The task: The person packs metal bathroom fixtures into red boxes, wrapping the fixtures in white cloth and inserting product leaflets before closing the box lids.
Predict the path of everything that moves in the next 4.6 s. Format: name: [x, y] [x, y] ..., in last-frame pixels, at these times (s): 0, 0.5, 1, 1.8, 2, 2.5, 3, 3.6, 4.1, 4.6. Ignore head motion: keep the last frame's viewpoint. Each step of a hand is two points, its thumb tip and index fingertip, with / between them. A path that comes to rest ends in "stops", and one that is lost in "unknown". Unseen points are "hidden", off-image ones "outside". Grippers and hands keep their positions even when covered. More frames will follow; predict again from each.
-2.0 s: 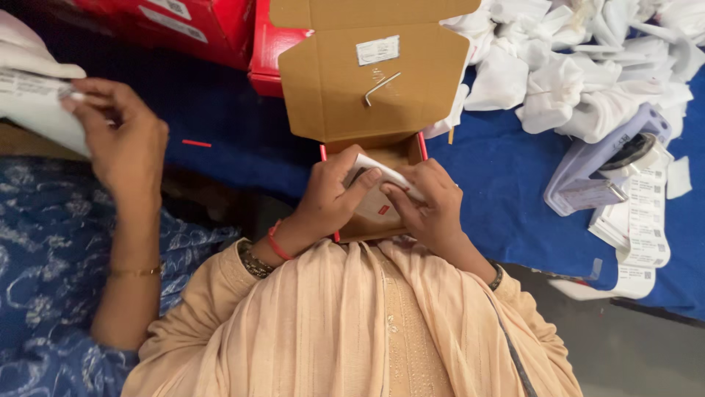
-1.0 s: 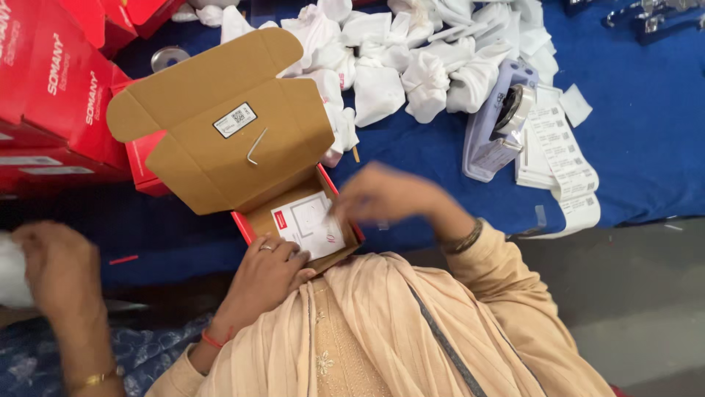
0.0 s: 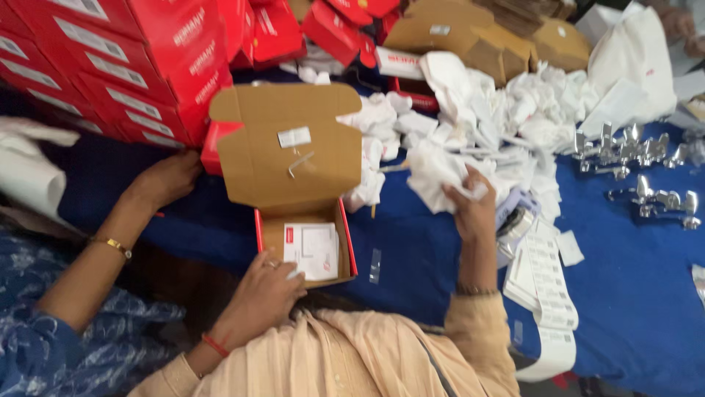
red cardboard box with hinged lid: [297, 198] [303, 211] [305, 205] [304, 212] [323, 193] [333, 192] [334, 211] [330, 232] [338, 221] [341, 212]
fixture wrapped in white cloth: [443, 176] [307, 248] [317, 246] [314, 244] [324, 231] [324, 230] [321, 248] hidden hidden hidden
small flat white packet: hidden hidden hidden [515, 134] [468, 178] [349, 217] [349, 234] hidden hidden hidden
left hand: [303, 295]/[302, 279] [304, 310]/[300, 296] [336, 288]/[337, 238] [331, 276]/[343, 238] [337, 261]/[344, 237] [321, 251]/[324, 231] [294, 167]/[295, 157] [298, 266]/[301, 231] [316, 241]/[302, 193] [307, 230]/[279, 171]
right hand: [444, 193]/[458, 173] [315, 278]/[296, 261] [368, 264]/[342, 259] [531, 138]/[523, 127] [493, 189]/[479, 173] [348, 237]/[353, 217] [404, 147]/[398, 131] [352, 268]/[364, 227] [358, 240]/[376, 205] [371, 239]/[418, 179]

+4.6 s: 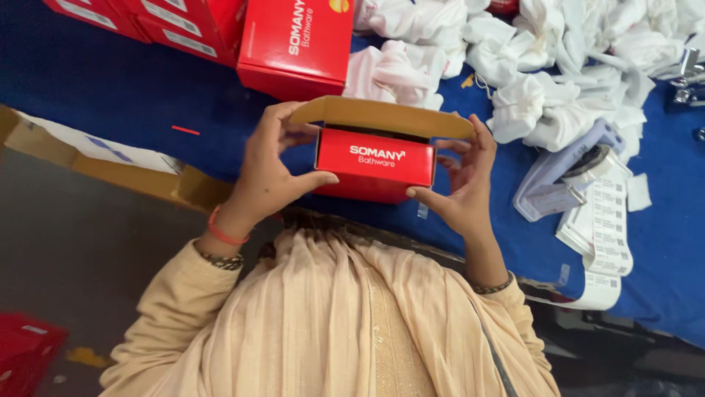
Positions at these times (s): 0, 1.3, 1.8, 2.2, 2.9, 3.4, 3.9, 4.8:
red cardboard box with hinged lid: [374, 158] [392, 169] [382, 166] [358, 192] [312, 49] [293, 59] [291, 7] [291, 7]
left hand: [336, 181]/[302, 108] [334, 190]/[336, 140] [337, 191]/[318, 169] [348, 208]/[337, 155] [298, 128]/[302, 71] [314, 127]/[311, 84] [292, 148]/[289, 141] [276, 120]/[269, 115]
right hand: [408, 191]/[472, 119] [445, 191]/[460, 169] [419, 190]/[438, 187] [370, 226]/[356, 155] [367, 96]/[376, 38] [345, 117]/[357, 75] outside outside

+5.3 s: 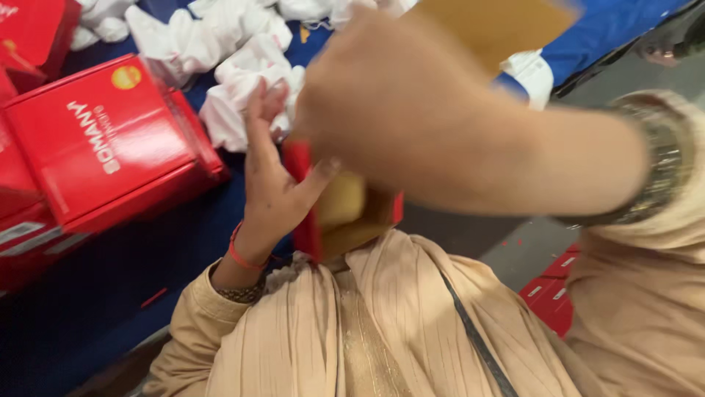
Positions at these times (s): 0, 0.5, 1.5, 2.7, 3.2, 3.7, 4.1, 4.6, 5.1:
red cardboard box with hinged lid: [352, 193] [301, 136] [334, 123] [334, 123] [334, 123] [334, 123] [334, 123] [334, 123] [340, 140]
white product leaflet: hidden [502, 13] [482, 28] outside [517, 147] [433, 209] [410, 187] [430, 222] [391, 201]
left hand: [316, 160]/[257, 100] [265, 138]/[269, 143] [248, 222]/[230, 226] [258, 222]/[234, 230] [479, 171]/[457, 121] [374, 181]/[362, 157] [370, 168]/[362, 154] [403, 181]/[386, 175] [313, 201]/[299, 193]
right hand: [365, 130]/[372, 126] outside [459, 25]/[473, 19] outside [546, 103]/[523, 109] [440, 161]/[439, 162] [422, 208]/[399, 203] [398, 170]/[396, 156] [416, 187]/[392, 176]

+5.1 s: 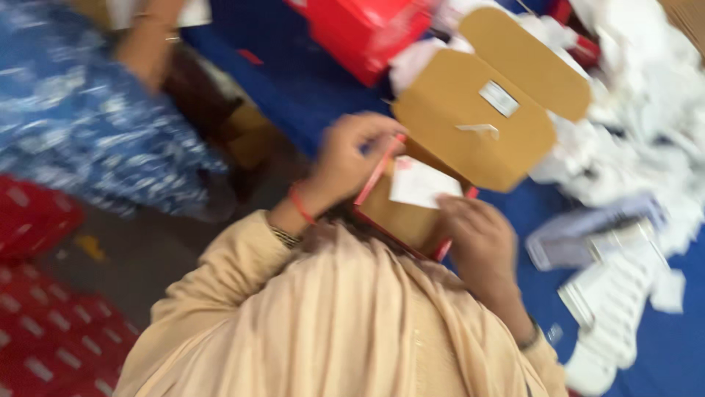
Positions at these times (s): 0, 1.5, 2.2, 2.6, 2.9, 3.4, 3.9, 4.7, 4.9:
red cardboard box with hinged lid: [452, 165] [273, 135] [432, 146] [441, 147] [445, 143] [469, 164] stops
white product leaflet: [423, 185] [371, 302] stops
fixture wrapped in white cloth: hidden [471, 78] [605, 142] [489, 170] [426, 176] [436, 191] [435, 202] [471, 205] [463, 207]
left hand: [393, 145]/[395, 131] [224, 146]/[235, 162] [399, 131]/[382, 146] [412, 125]/[398, 141] [412, 123]/[399, 137] [411, 192]/[396, 154] [405, 183]/[408, 175] [442, 174]/[439, 160] [442, 176]/[440, 159]
right hand: [437, 239]/[439, 209] [451, 121]/[501, 86] [609, 166]/[601, 141] [465, 202]/[510, 163] [409, 204]/[447, 164] [449, 179]/[463, 160] [458, 184]/[458, 173] [498, 196]/[496, 181] [484, 201]/[479, 190]

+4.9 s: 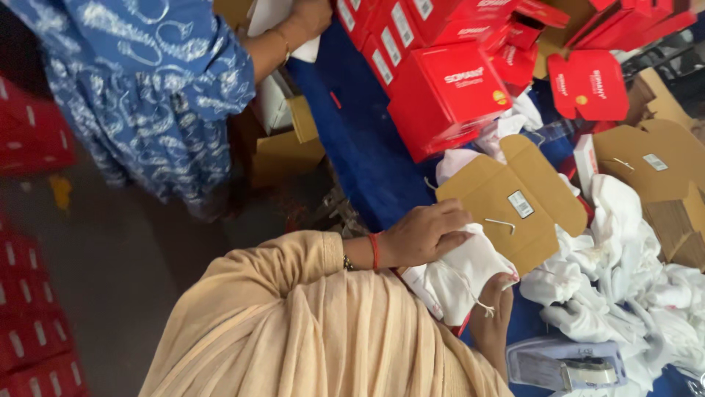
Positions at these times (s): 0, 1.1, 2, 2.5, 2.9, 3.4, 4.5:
red cardboard box with hinged lid: [490, 232] [490, 232] [490, 232] [490, 232] [490, 232] [490, 232] [474, 239]
fixture wrapped in white cloth: [468, 273] [468, 296] [478, 303] [467, 291] [439, 292] [458, 277] [465, 261]
left hand: [469, 236]/[470, 222] [473, 247]/[472, 251] [484, 302]/[484, 265] [442, 287]/[451, 272] [424, 283]/[419, 278] [431, 276]/[430, 273] [459, 182]/[460, 173]
right hand: [482, 278]/[478, 268] [480, 277]/[469, 269] [477, 262]/[460, 257] [494, 264]/[476, 260] [454, 255]/[461, 257] [478, 259]/[474, 251] [506, 235]/[497, 229]

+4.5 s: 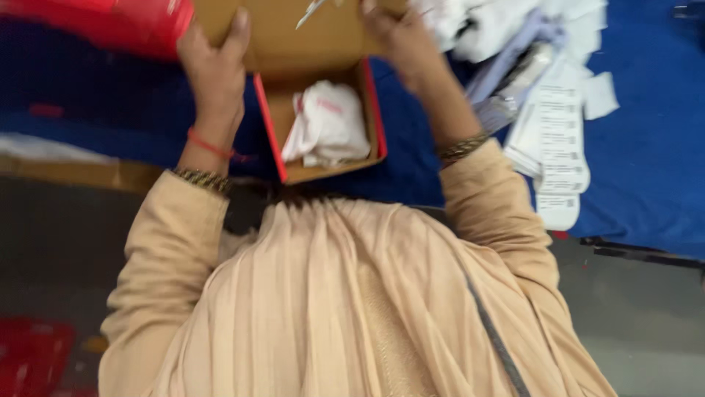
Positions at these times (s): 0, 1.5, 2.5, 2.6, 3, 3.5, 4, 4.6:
red cardboard box with hinged lid: [314, 77] [273, 48] [353, 29] [355, 32] [344, 42] [333, 49] [325, 68] [330, 115]
small flat white packet: hidden outside [375, 74] [365, 73] [344, 79] [317, 108] [317, 108] hidden
left hand: [247, 20]/[236, 7] [242, 24]/[244, 25] outside outside outside outside outside [308, 157]/[299, 110]
right hand: [367, 18]/[359, 17] outside [358, 125]/[353, 103] [358, 124]/[347, 107] [371, 66]/[370, 57] [334, 46]/[335, 40] [359, 18]/outside [360, 161]/[384, 114]

